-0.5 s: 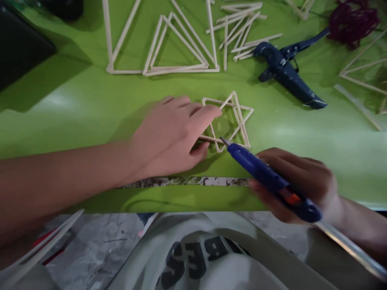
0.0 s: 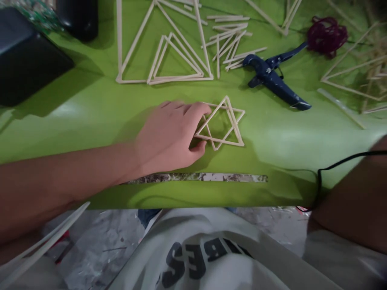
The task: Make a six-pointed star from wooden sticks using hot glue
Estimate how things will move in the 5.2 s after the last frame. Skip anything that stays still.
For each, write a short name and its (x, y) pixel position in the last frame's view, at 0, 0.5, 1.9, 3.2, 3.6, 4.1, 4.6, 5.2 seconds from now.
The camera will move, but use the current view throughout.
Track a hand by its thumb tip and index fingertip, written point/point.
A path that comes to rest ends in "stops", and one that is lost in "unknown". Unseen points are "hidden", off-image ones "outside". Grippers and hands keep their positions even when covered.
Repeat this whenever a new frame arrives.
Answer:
blue hot glue gun with orange trigger: (282, 156) (296, 129) (266, 148) (266, 148) (266, 147) (266, 147) (267, 145) (270, 144)
left hand: (199, 138)/(208, 117) (198, 138)/(199, 121) (200, 138)/(198, 133) stops

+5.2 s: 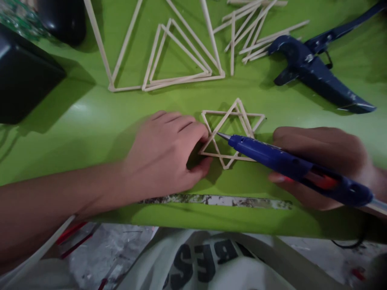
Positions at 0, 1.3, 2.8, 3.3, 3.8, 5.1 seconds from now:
blue hot glue gun with orange trigger: (301, 171) hidden hidden outside outside outside
left hand: (206, 153)/(203, 148) (210, 153)/(186, 147) (244, 285)/(214, 216) (249, 287)/(213, 217) (239, 243)/(217, 226) (230, 226)/(216, 227)

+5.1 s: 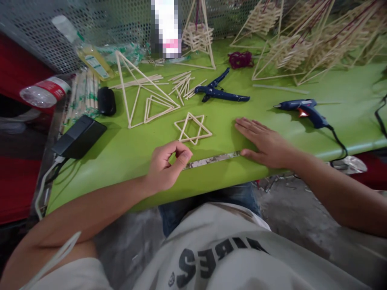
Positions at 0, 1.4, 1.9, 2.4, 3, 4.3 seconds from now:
left hand: (191, 152)/(190, 160) (194, 152)/(190, 162) (193, 151)/(189, 161) (191, 150)/(189, 160) (190, 146)/(188, 154) (206, 124)/(200, 104)
right hand: (240, 152)/(234, 123) (233, 176)/(218, 162) (229, 152)/(221, 141) (228, 141)/(224, 146) (233, 142)/(233, 145) (200, 96)/(208, 101)

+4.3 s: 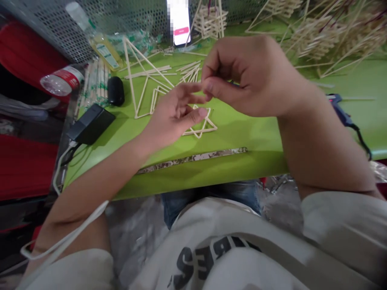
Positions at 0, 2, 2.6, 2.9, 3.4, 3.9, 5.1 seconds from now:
left hand: (209, 115)/(205, 95) (211, 96)/(204, 107) (193, 86)/(193, 95) (183, 79)/(189, 89) (161, 82)/(173, 97) (131, 71)/(158, 88) (201, 98)/(194, 114)
right hand: (204, 85)/(212, 90) (203, 94)/(215, 102) (220, 74)/(226, 84) (272, 50)/(296, 67) (366, 113)/(355, 136) (172, 99)/(190, 112) (215, 55)/(223, 88)

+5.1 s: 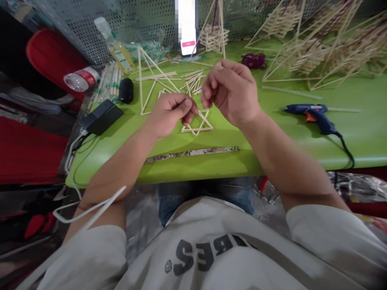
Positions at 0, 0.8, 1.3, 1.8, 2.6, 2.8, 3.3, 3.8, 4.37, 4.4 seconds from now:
left hand: (197, 97)/(191, 112) (188, 87)/(183, 106) (202, 107)/(198, 117) unknown
right hand: (206, 63)/(215, 90) (191, 90)/(203, 105) (205, 71)/(215, 93) (195, 82)/(203, 109) (205, 68)/(204, 94) (194, 79)/(189, 109) (220, 50)/(200, 99) (200, 79)/(188, 121) (181, 95)/(203, 107) (181, 95)/(202, 107)

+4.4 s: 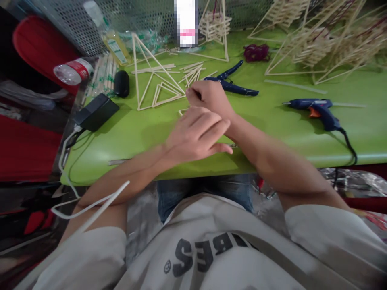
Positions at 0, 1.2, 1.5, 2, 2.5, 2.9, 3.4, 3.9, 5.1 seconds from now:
left hand: (229, 150)/(228, 128) (191, 80)/(189, 84) (195, 82)/(190, 98) (197, 87)/(190, 95) (200, 84)/(189, 100) (177, 63)/(176, 82) (194, 88)/(195, 89) (189, 83)/(182, 97) (195, 85)/(187, 100)
right hand: (179, 88)/(203, 101) (193, 92)/(194, 77) (184, 108)/(186, 89) (187, 103)/(186, 96) (192, 122)/(173, 78) (192, 117)/(173, 76) (189, 109)/(178, 72) (186, 106)/(167, 84) (192, 98)/(192, 108)

